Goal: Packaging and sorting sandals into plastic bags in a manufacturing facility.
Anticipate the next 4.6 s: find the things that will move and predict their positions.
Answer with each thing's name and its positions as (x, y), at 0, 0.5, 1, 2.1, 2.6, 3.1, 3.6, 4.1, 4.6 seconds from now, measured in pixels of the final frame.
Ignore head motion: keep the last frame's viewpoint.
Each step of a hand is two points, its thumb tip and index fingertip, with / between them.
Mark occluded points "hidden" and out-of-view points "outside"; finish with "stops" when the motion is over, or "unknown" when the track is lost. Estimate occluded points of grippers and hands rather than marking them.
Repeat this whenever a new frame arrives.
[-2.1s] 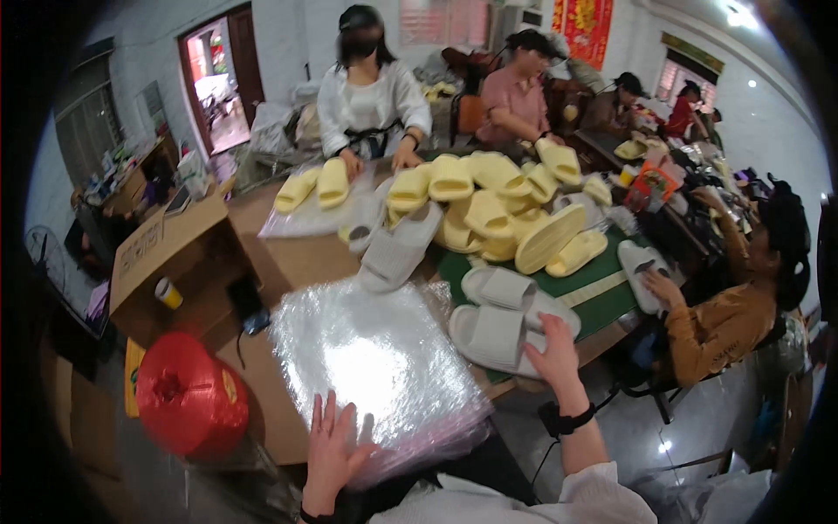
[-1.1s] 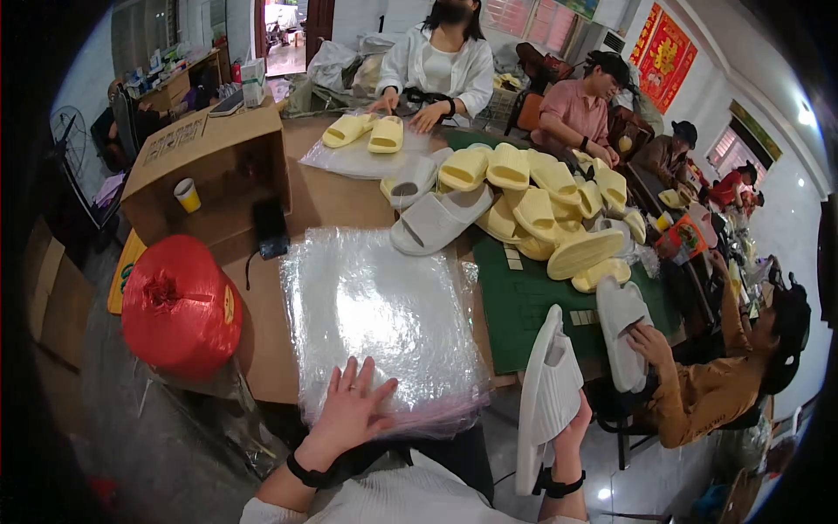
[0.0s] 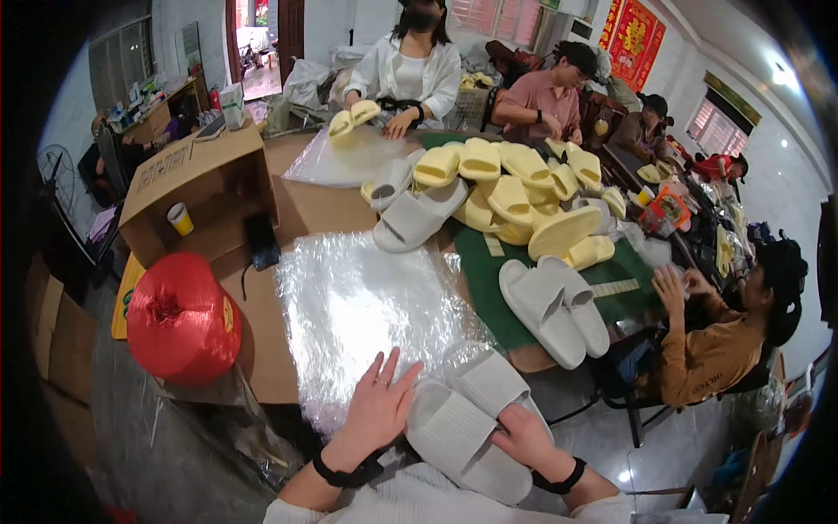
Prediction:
pair of light grey sandals: (477, 422) (410, 369) (378, 291) (376, 306) stops
left hand: (409, 390)/(420, 363) (422, 416)/(435, 382) (386, 411)/(408, 386) (315, 419)/(317, 401) (366, 407)/(367, 374) (349, 457)/(361, 436) (327, 390)/(330, 398) (332, 371)/(327, 381) (350, 372)/(314, 347)
right hand: (491, 435)/(495, 418) (428, 392)/(433, 382) (376, 307)/(390, 295) (472, 370)/(468, 349) (488, 385)/(474, 366) (478, 391)/(473, 380) (471, 365)/(474, 366) (418, 398)/(414, 384) (405, 375)/(409, 359)

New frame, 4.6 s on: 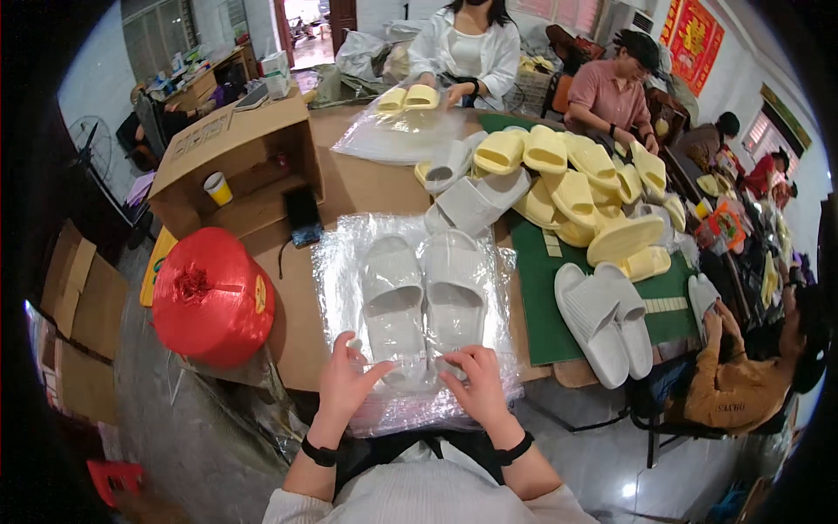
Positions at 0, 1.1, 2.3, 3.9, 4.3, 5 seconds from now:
pair of light grey sandals: (424, 308) (405, 318) (243, 453) hidden hidden hidden
clear plastic bag: (422, 309) (435, 305) (257, 452) hidden hidden hidden
left hand: (386, 366)/(350, 336) (410, 363)/(405, 339) (226, 490)/(230, 480) (246, 403)/(243, 391) (270, 409)/(261, 395) (415, 408)/(414, 362)
right hand: (444, 376)/(450, 360) (468, 375)/(501, 344) (469, 366)/(470, 356) (458, 372)/(459, 366) (447, 379)/(448, 366) (595, 320)/(611, 312)

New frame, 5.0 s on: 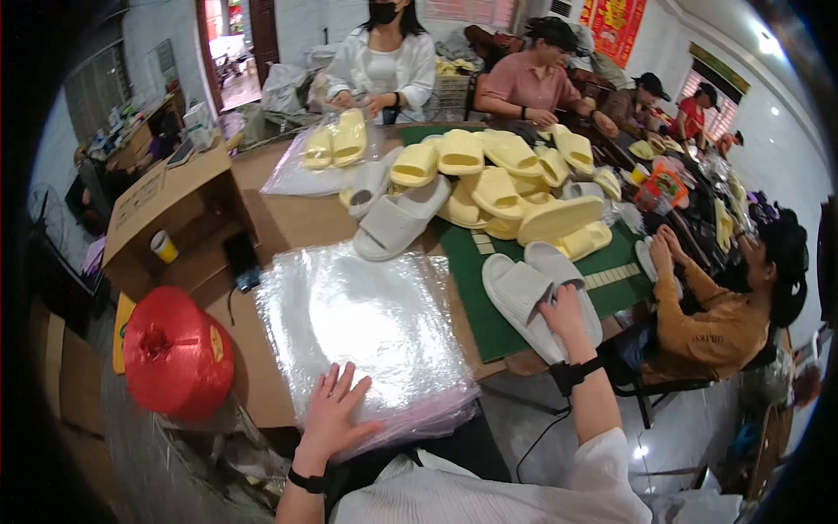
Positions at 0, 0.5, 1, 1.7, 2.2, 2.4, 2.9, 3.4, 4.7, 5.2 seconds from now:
pair of light grey sandals: (541, 299) (528, 344) (484, 437) (470, 421) (371, 360) (354, 325) (356, 339) stops
left hand: (380, 425)/(368, 382) (379, 410)/(381, 383) (397, 391)/(401, 364) (407, 407)/(414, 379) (421, 438)/(439, 412) (385, 440)/(410, 419) (317, 414)/(289, 392) (317, 419)/(306, 401) (316, 413)/(317, 422) (317, 410)/(310, 413)
right hand: (541, 307)/(556, 295) (540, 354)/(548, 347) (505, 456)/(499, 434) (480, 441)/(488, 429) (384, 385)/(385, 374) (357, 339)/(365, 330) (432, 455)/(424, 448) (434, 393)/(438, 367) (450, 375)/(457, 373) (398, 408)/(393, 393)

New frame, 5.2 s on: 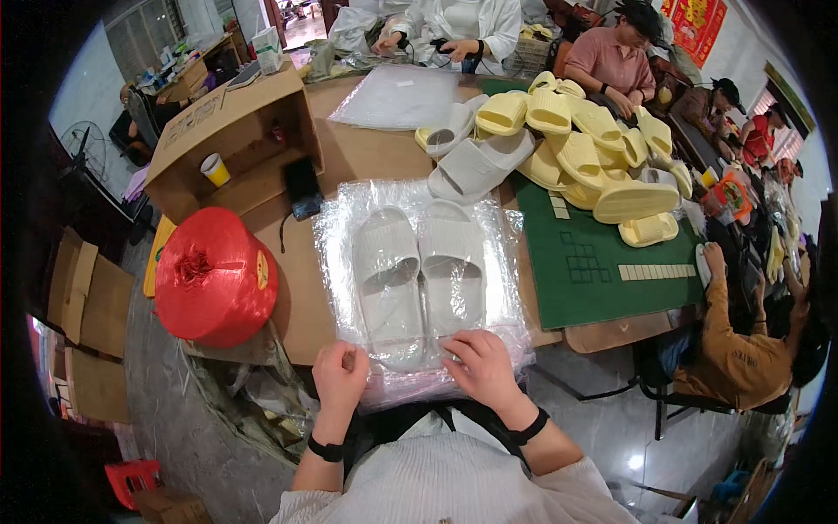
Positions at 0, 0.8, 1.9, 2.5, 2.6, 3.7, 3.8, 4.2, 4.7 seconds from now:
pair of light grey sandals: (419, 283) (422, 280) (298, 410) (264, 386) (258, 390) hidden hidden hidden hidden
clear plastic bag: (422, 286) (422, 280) (304, 409) (270, 389) (262, 391) hidden hidden hidden hidden
left hand: (361, 352)/(352, 354) (397, 346)/(386, 324) (266, 462)/(272, 446) (266, 406)/(269, 401) (281, 371)/(276, 366) (356, 403)/(395, 411) (427, 434)/(482, 454) (480, 486)/(556, 510) (328, 241)/(341, 240)
right hand: (448, 363)/(447, 345) (474, 352)/(479, 336) (475, 364)/(480, 349) (503, 320)/(501, 321) (497, 323)/(497, 325) (480, 328)/(483, 327) stops

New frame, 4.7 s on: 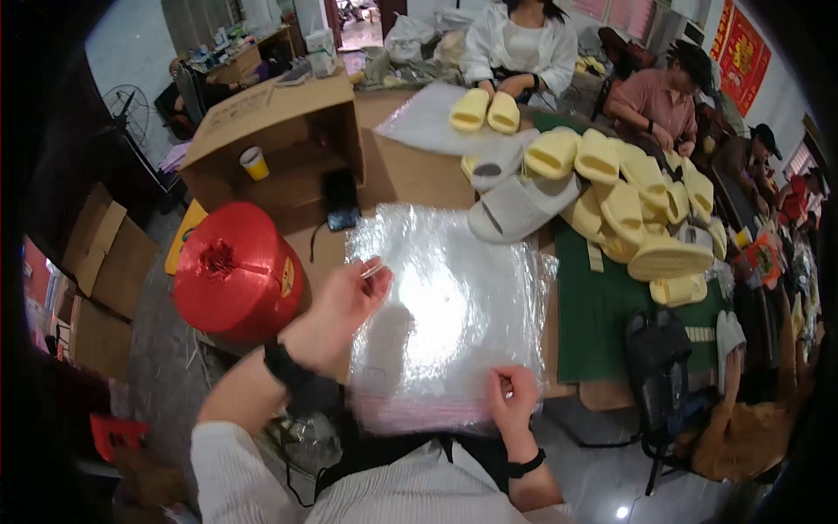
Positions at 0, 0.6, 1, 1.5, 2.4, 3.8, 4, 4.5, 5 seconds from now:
pair of black sandals: (657, 367) (657, 367) (657, 367) (653, 357) (605, 417) (556, 424) (550, 422) (513, 426) (483, 428)
clear plastic bag: (448, 314) (448, 314) (448, 314) (448, 314) (448, 314) (435, 306) (435, 306) (431, 309) (426, 311)
left hand: (354, 260)/(367, 261) (375, 232)/(386, 230) (444, 389)/(457, 356) (452, 393)/(460, 358) (430, 417)/(439, 375) (458, 374)/(460, 339) (450, 406)/(467, 358) (431, 362)/(444, 342) (431, 375)/(445, 344)
right hand: (490, 374)/(494, 374) (490, 375)/(494, 374) (518, 389)/(527, 377) (650, 364)/(670, 351) (607, 428)/(620, 409) (561, 434)/(582, 414) (559, 430)/(576, 412) (526, 448)/(542, 426) (499, 456)/(516, 447)

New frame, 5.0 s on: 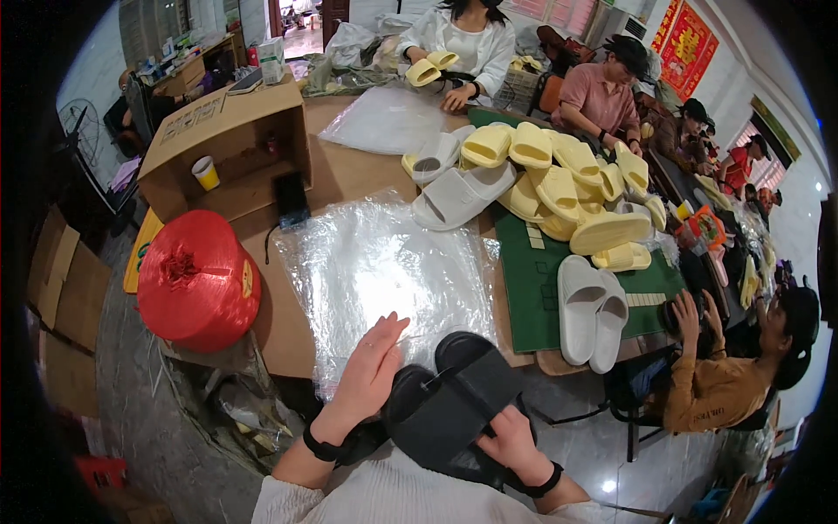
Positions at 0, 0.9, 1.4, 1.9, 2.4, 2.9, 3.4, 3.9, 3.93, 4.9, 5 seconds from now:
pair of black sandals: (454, 403) (432, 390) (451, 402) (435, 351) (409, 286) stops
clear plastic bag: (386, 296) (384, 298) (387, 291) (418, 311) (409, 306) (408, 306) (411, 310) (410, 302) stops
left hand: (398, 353)/(407, 323) (421, 382)/(434, 347) (403, 358)/(408, 322) (450, 414)/(472, 380) (425, 424)/(454, 403) (351, 372)/(337, 340) (346, 372)/(345, 373) (330, 363)/(335, 366) (329, 360)/(333, 362) (393, 388)/(382, 341) (390, 387)/(376, 338)
right hand: (474, 431)/(488, 419) (442, 412)/(450, 396) (455, 430)/(470, 422) (445, 383)/(456, 372) (407, 286)/(422, 282) (433, 387)/(435, 360) (510, 358)/(506, 357) (513, 345)/(509, 344) (515, 343)/(511, 341) (436, 382)/(450, 338) (439, 380)/(454, 336)

